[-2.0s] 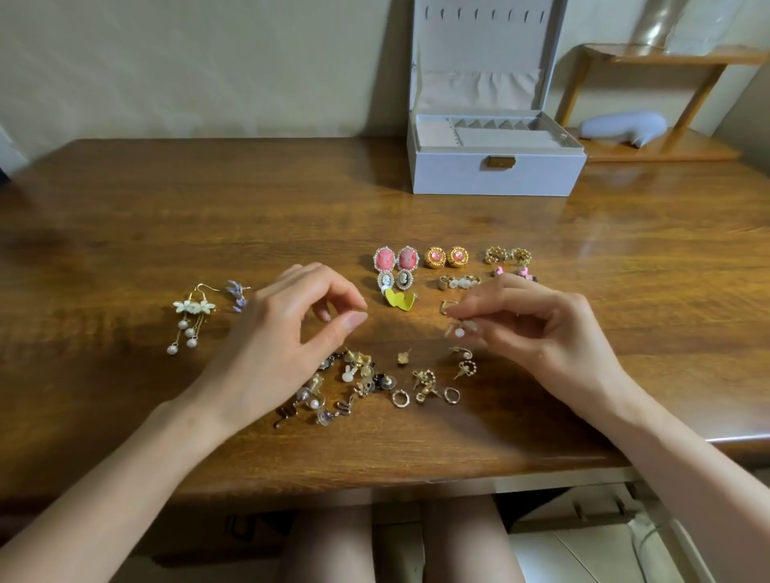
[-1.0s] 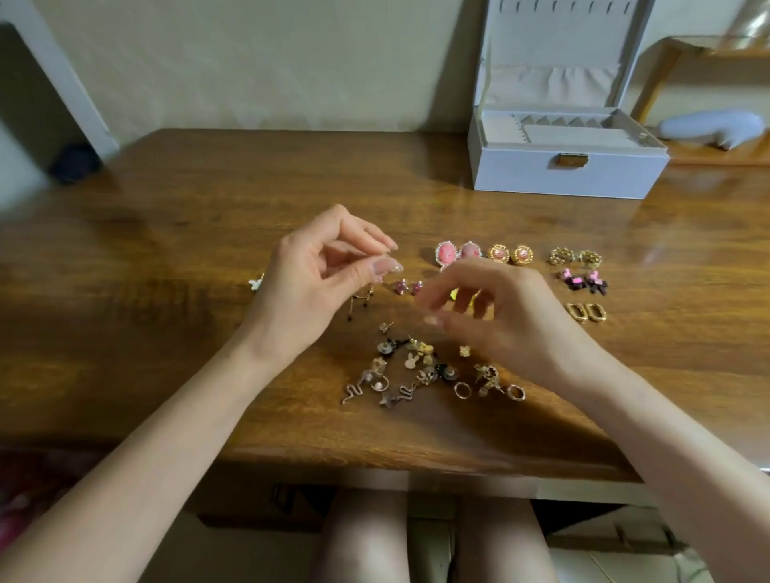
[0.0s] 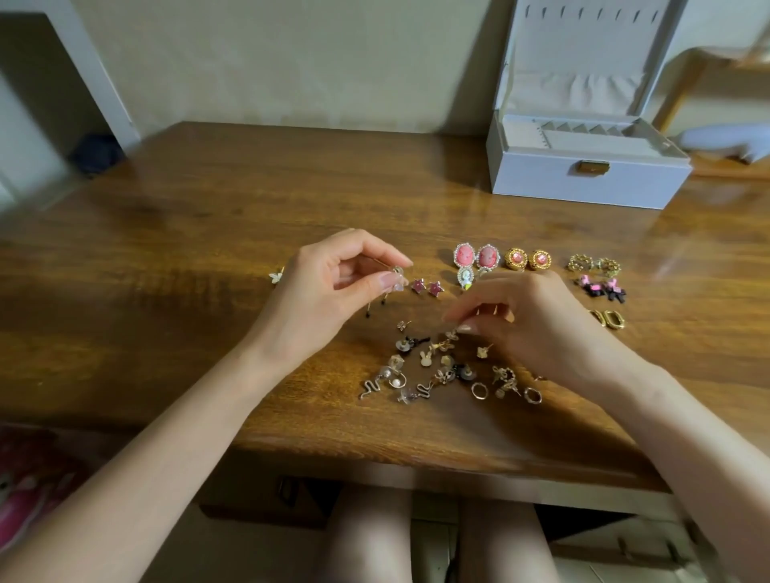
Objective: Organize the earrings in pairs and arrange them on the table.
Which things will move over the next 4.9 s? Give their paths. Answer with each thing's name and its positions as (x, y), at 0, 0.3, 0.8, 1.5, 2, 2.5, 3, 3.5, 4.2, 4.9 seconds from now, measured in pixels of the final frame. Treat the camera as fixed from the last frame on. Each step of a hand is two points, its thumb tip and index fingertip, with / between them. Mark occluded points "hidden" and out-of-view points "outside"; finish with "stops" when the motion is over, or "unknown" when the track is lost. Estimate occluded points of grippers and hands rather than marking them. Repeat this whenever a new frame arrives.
small bow earring with pearl drop: (397, 281) (402, 283) (422, 292) (428, 298) (412, 299) (378, 344) (383, 342) (387, 339) (386, 325) (413, 316)
black cat earring: (408, 344) (408, 344) (408, 344) (408, 344) (408, 344) (408, 344) (405, 346) (433, 320) (409, 352) (409, 352)
white and gold bunny earring: (442, 346) (442, 346) (442, 346) (442, 346) (442, 346) (442, 346) (442, 346) (442, 346) (449, 341) (512, 306)
left hand: (398, 280)/(408, 264) (403, 280)/(416, 265) (425, 286)/(433, 273) (433, 298)/(444, 280) (420, 288)/(429, 280) (387, 334)/(398, 329) (377, 310)/(389, 302) (395, 327)/(405, 329) (393, 314)/(405, 310) (428, 307)/(438, 301)
right hand: (462, 324)/(445, 323) (450, 333)/(444, 328) (518, 312)/(504, 310) (509, 357)/(500, 352) (463, 368)/(461, 360) (463, 329)/(445, 328) (406, 341)/(397, 332) (427, 307)/(428, 309) (448, 328)/(447, 320) (511, 297)/(523, 304)

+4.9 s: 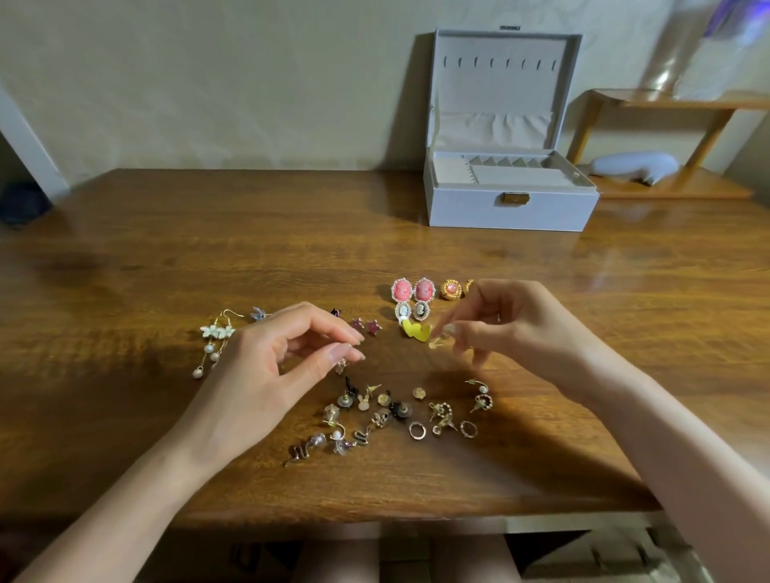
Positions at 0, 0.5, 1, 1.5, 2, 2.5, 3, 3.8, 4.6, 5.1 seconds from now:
small bow earring with pearl drop: (340, 363) (367, 387) (366, 366) (360, 361) (382, 357) (410, 372) (409, 359) stops
small bow earring with pearl drop: (442, 426) (442, 426) (442, 426) (441, 425) (474, 352) (448, 371) (433, 360) stops
white and gold bunny earring: (438, 343) (488, 368) (503, 401) stops
left hand: (354, 353)/(365, 345) (383, 375)/(395, 369) (371, 363)/(387, 354) (366, 361)/(377, 341) (391, 348)/(397, 337) (422, 361)/(425, 356) (419, 349)/(414, 343) (415, 346)/(405, 342) (336, 393)/(360, 367) (350, 407)/(356, 407)
right hand: (440, 332)/(452, 337) (490, 355)/(500, 359) (501, 370)/(489, 366) (443, 444)/(437, 415) (475, 359)/(470, 342) (451, 366)/(430, 339) (429, 347)/(423, 323) (432, 349)/(419, 322) (490, 422)/(472, 369) (444, 413)/(421, 378)

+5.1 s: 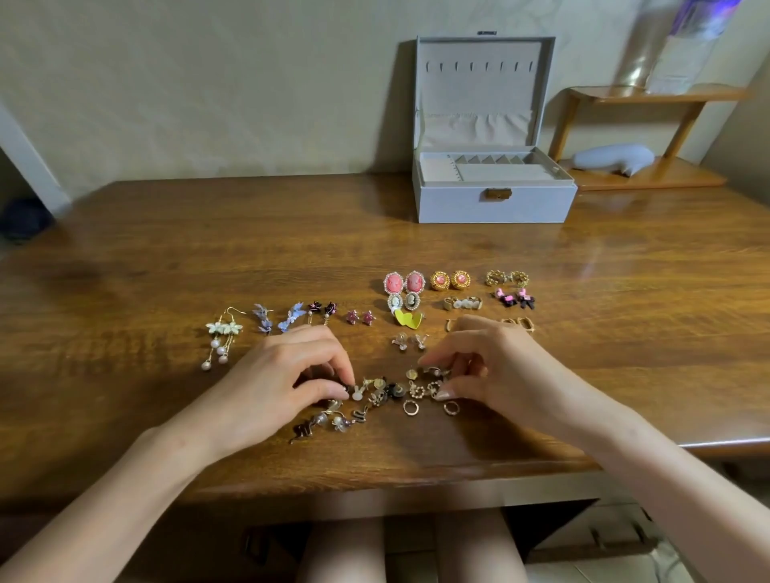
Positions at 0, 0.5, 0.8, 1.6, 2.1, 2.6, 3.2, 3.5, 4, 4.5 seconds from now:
black cat earring: (348, 389) (329, 361) (329, 359) (327, 352) (401, 334) (443, 331) (540, 339) (591, 367) (574, 338) (567, 327)
black cat earring: (395, 391) (395, 391) (376, 400) (401, 343) (455, 323) (497, 323) (560, 326) (605, 360) (583, 335) (572, 324)
left hand: (348, 390)/(354, 389) (328, 356)/(332, 358) (318, 350)/(315, 343) (330, 340)/(345, 329) (401, 322)/(411, 316) (448, 321)/(455, 314) (542, 323)/(544, 320) (593, 354)/(591, 346) (570, 323)/(571, 319) (565, 306)/(567, 302)
right hand: (435, 392)/(413, 361) (411, 389)/(392, 364) (365, 393)/(344, 382) (408, 341)/(415, 340) (459, 314)/(462, 312) (509, 326)/(495, 314) (566, 324)/(561, 313) (610, 350)/(601, 346) (586, 326)/(581, 322) (578, 308)/(573, 306)

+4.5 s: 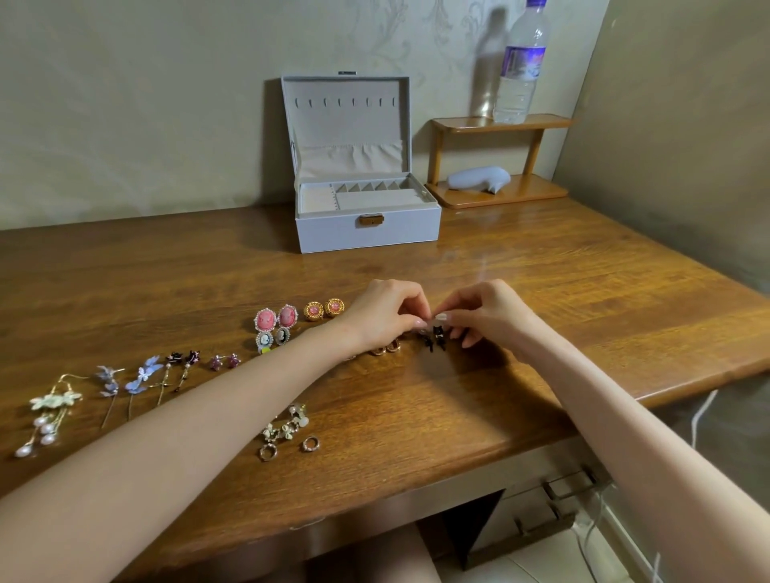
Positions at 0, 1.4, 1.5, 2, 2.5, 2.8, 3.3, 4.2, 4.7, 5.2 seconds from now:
left hand: (428, 321)/(430, 316) (449, 330)/(433, 325) (447, 332)/(430, 325) (436, 320)/(434, 317) (443, 333)/(445, 330) (435, 326)/(435, 323) (433, 324)/(431, 318) (435, 335)/(429, 321) (434, 320)/(429, 318) (432, 322)/(430, 318)

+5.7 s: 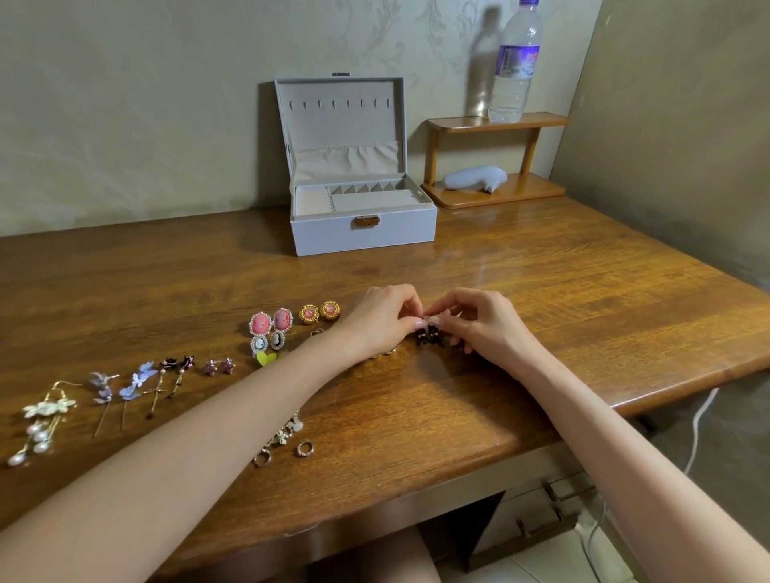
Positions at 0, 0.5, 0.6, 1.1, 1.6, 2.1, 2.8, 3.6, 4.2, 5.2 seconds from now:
white and gold bunny earring: (297, 424) (297, 424) (297, 424) (297, 424) (297, 424) (297, 424) (298, 417) (298, 410) (287, 403) (267, 406)
white and gold bunny earring: hidden hidden (204, 454) (204, 454) (204, 454) (204, 454) (210, 454) (222, 409) (238, 419) (232, 416)
left hand: (428, 318)/(425, 314) (375, 310)/(375, 301) (348, 316)/(351, 309) (270, 405)/(272, 395) (247, 401)/(240, 400) (214, 410)/(213, 407) (239, 439)/(226, 433) (242, 390)/(242, 390) (250, 399)/(248, 403) (248, 396)/(246, 397)
right hand: (430, 318)/(429, 316) (421, 303)/(417, 300) (390, 318)/(389, 313) (288, 412)/(287, 400) (292, 403)/(291, 402) (305, 398)/(312, 396) (298, 410)/(304, 401) (295, 396)/(275, 411) (294, 398)/(268, 401) (276, 408)/(258, 400)

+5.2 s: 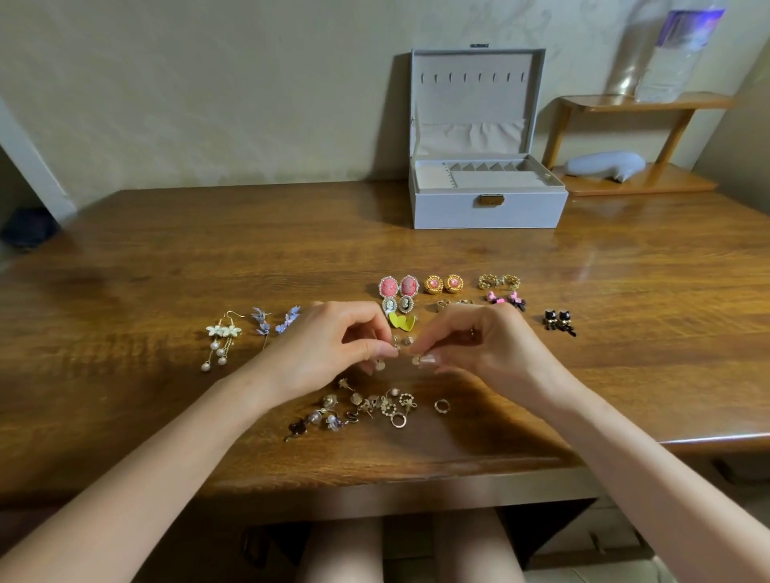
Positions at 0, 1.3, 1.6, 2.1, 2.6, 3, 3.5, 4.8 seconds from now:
white and gold bunny earring: (417, 361) (436, 372) (430, 380) (425, 371) (421, 372) hidden hidden hidden
white and gold bunny earring: (379, 364) (400, 370) (402, 368) (407, 369) (407, 373) hidden hidden hidden
left hand: (395, 349)/(393, 350) (405, 359)/(407, 347) (402, 358)/(407, 336) (418, 360)/(420, 313) (407, 356)/(414, 316) (343, 372)/(349, 370) (353, 383)/(349, 376) (463, 360)/(465, 353)
right hand: (421, 364)/(411, 353) (424, 363)/(414, 329) (428, 366)/(405, 337) (427, 360)/(414, 326) (435, 376)/(416, 337) (402, 389)/(390, 382) (375, 380)/(363, 377) (485, 367)/(480, 357)

